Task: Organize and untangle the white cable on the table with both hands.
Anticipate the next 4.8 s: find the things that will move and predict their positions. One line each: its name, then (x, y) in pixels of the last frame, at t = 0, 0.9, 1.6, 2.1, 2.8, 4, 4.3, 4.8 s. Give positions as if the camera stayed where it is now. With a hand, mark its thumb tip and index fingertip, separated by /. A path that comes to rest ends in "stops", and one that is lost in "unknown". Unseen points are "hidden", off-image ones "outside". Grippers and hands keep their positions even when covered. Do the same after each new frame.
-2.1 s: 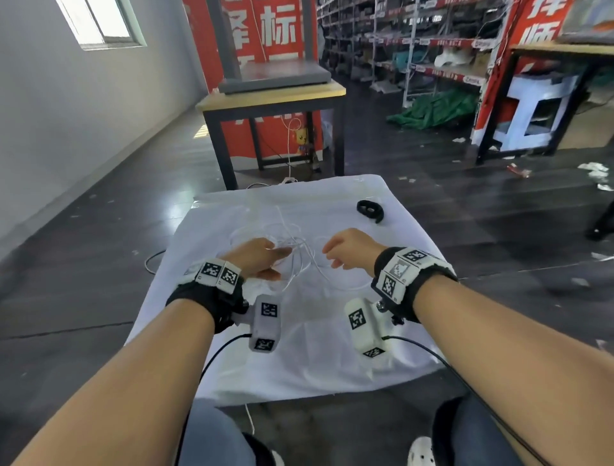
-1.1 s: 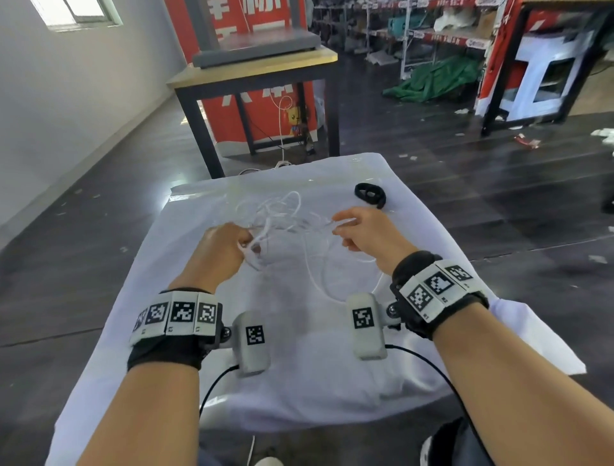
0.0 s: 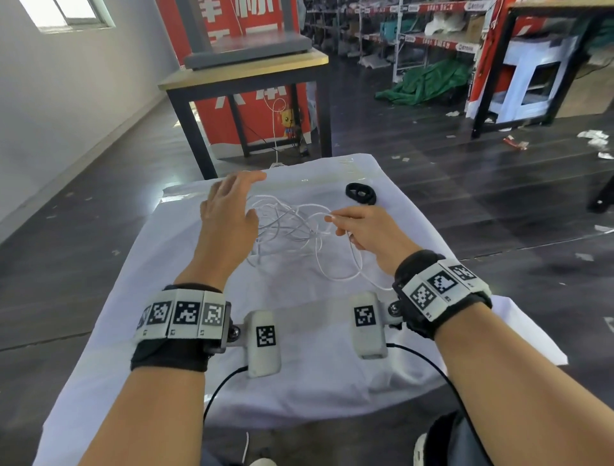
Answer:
white cable: (291, 229) (301, 234) (286, 235) (268, 248) (287, 255) (292, 251) (292, 254) (279, 249)
left hand: (249, 209)/(261, 174) (260, 217)/(284, 210) (296, 258)/(275, 228) (246, 205)/(267, 218) (294, 228)/(296, 209) (199, 218)/(233, 212) (234, 208)/(244, 199) (215, 181)/(221, 185)
right hand: (333, 217)/(328, 219) (344, 212)/(332, 207) (321, 235)/(312, 208) (293, 241)/(294, 233) (316, 216)/(317, 239) (400, 192)/(383, 181) (358, 199)/(339, 188) (319, 170)/(316, 187)

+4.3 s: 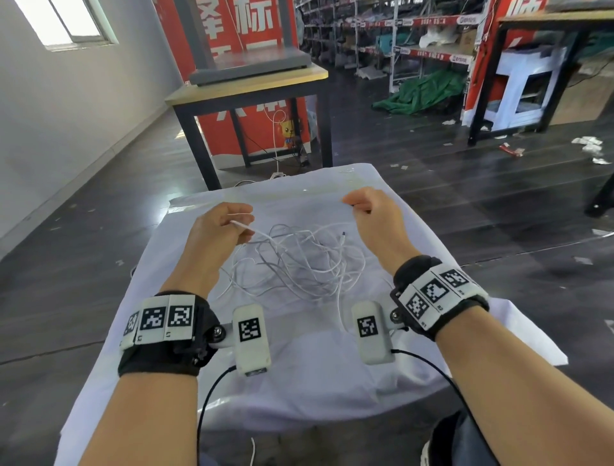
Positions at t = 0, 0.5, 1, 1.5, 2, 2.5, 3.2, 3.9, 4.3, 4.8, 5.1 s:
white cable: (301, 261) (292, 256) (298, 251) (291, 236) (293, 252) (285, 270) (273, 270) (279, 271) (277, 266) (270, 251) (275, 244)
left hand: (243, 219)/(253, 209) (226, 193)/(231, 197) (270, 257)/(266, 255) (238, 186)/(249, 176) (249, 165)/(261, 155) (234, 181)/(245, 175) (268, 200)/(278, 205) (201, 253)/(196, 251) (238, 276)/(233, 278) (215, 180)/(223, 188) (249, 156)/(263, 165)
right hand: (361, 208)/(343, 198) (324, 181)/(321, 198) (327, 126)/(318, 145) (321, 148)/(312, 161) (334, 187)/(317, 192) (321, 187)/(311, 194) (282, 178)/(272, 206) (310, 209)/(317, 190) (316, 215)/(296, 213) (308, 218)/(318, 201) (259, 191)/(283, 162)

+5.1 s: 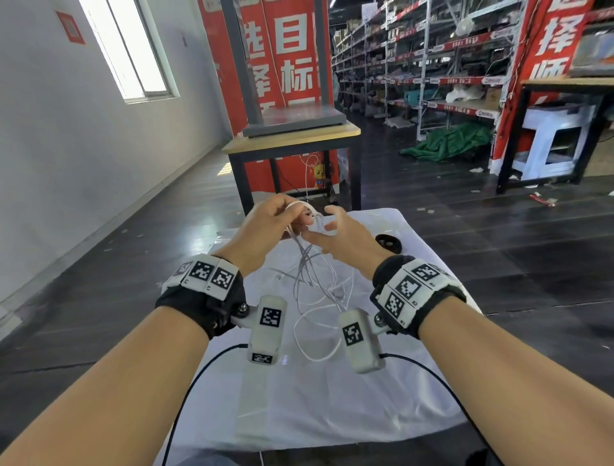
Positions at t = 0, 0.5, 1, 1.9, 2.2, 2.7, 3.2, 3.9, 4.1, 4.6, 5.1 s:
white cable: (313, 275) (302, 260) (312, 280) (319, 280) (319, 280) (311, 263) (316, 275) (317, 290) (319, 285) (315, 273) (303, 275)
left hand: (299, 204)/(308, 211) (239, 192)/(245, 193) (291, 195)/(305, 210) (280, 206)/(280, 205) (293, 198)/(303, 220) (238, 214)/(248, 216) (263, 252)/(268, 237) (297, 303)/(296, 293) (297, 294)/(307, 291) (279, 285)/(291, 279) (277, 289)/(286, 285)
right hand: (304, 231)/(323, 208) (364, 253)/(362, 256) (310, 223)/(311, 217) (335, 178)/(320, 176) (336, 187)/(331, 186) (354, 185)/(349, 197) (378, 187)/(344, 171) (354, 294)/(343, 270) (349, 294)/(340, 285) (363, 268)/(351, 270) (323, 263)/(323, 271)

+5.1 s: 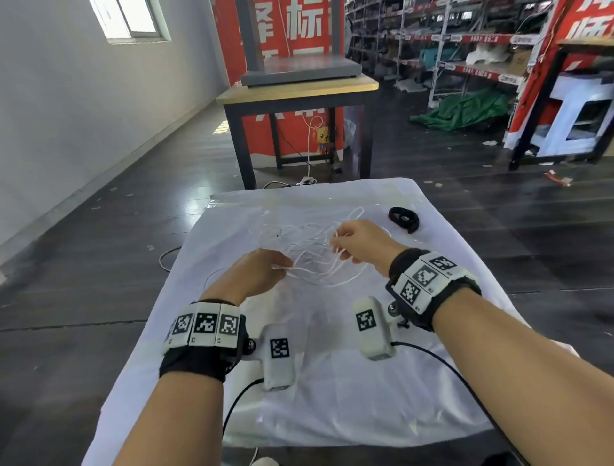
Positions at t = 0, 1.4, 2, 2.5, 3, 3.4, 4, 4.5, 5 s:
white cable: (309, 250) (336, 260) (336, 263) (341, 264) (338, 266) (336, 271) (350, 265) (335, 264) (336, 263)
left hand: (278, 265)/(289, 260) (305, 245)/(310, 248) (321, 258)/(340, 245) (339, 251)/(336, 253) (313, 226)/(322, 247) (332, 266)/(333, 274) (347, 238)/(369, 232) (290, 227)/(311, 227) (300, 259)/(305, 259)
right hand: (334, 237)/(333, 247) (377, 245)/(369, 247) (394, 229)/(366, 221) (403, 228)/(380, 217) (382, 220)/(374, 227) (379, 221)/(370, 227) (356, 216)/(350, 245) (369, 231)/(363, 237) (371, 235)/(366, 235)

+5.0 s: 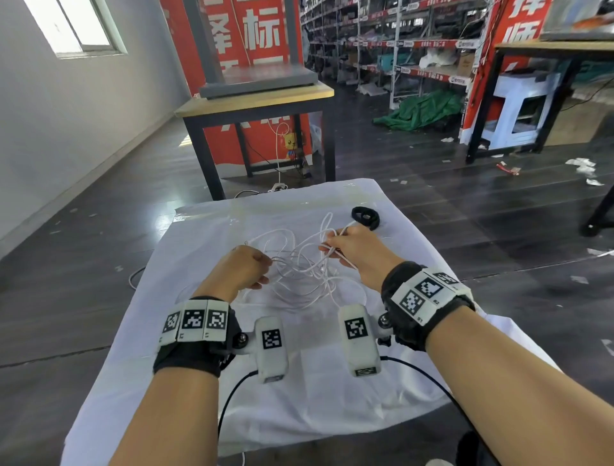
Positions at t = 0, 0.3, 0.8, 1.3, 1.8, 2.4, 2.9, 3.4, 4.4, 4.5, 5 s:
white cable: (299, 265) (300, 268) (301, 263) (298, 255) (291, 243) (275, 244) (265, 242) (277, 247) (278, 255) (282, 253) (283, 246)
left hand: (265, 265)/(271, 264) (282, 269)/(275, 258) (263, 220)/(265, 234) (283, 231)/(276, 223) (246, 227)/(256, 220) (275, 211)/(265, 175) (208, 213)/(212, 200) (285, 206)/(283, 178) (281, 250)/(288, 223) (282, 253)/(283, 229) (265, 212)/(275, 224)
right hand: (329, 235)/(325, 236) (330, 239)/(324, 238) (332, 255)/(338, 264) (308, 215)/(314, 233) (356, 162)/(342, 175) (291, 204)/(287, 210) (342, 186)/(333, 204) (304, 193)/(299, 201) (310, 226)/(299, 247) (312, 223)/(300, 246) (319, 227)/(306, 241)

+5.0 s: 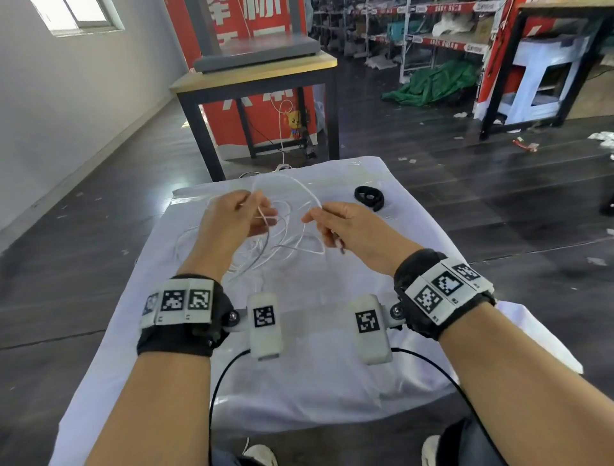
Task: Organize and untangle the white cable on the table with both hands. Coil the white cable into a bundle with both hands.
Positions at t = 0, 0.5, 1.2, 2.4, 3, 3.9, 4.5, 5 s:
white cable: (278, 229) (287, 224) (275, 238) (283, 241) (282, 238) (287, 237) (291, 218) (275, 219)
left hand: (258, 192)/(269, 206) (270, 184)/(288, 189) (252, 197)/(255, 196) (312, 231)/(308, 223) (299, 215)/(294, 235) (280, 198)/(295, 182) (272, 159)/(287, 147) (253, 152)/(262, 136)
right hand: (316, 207)/(302, 223) (314, 223)/(301, 235) (307, 244)/(305, 268) (327, 247)/(319, 258) (317, 241)/(326, 269) (323, 250)/(318, 272) (313, 218)/(308, 246) (278, 227)/(257, 228)

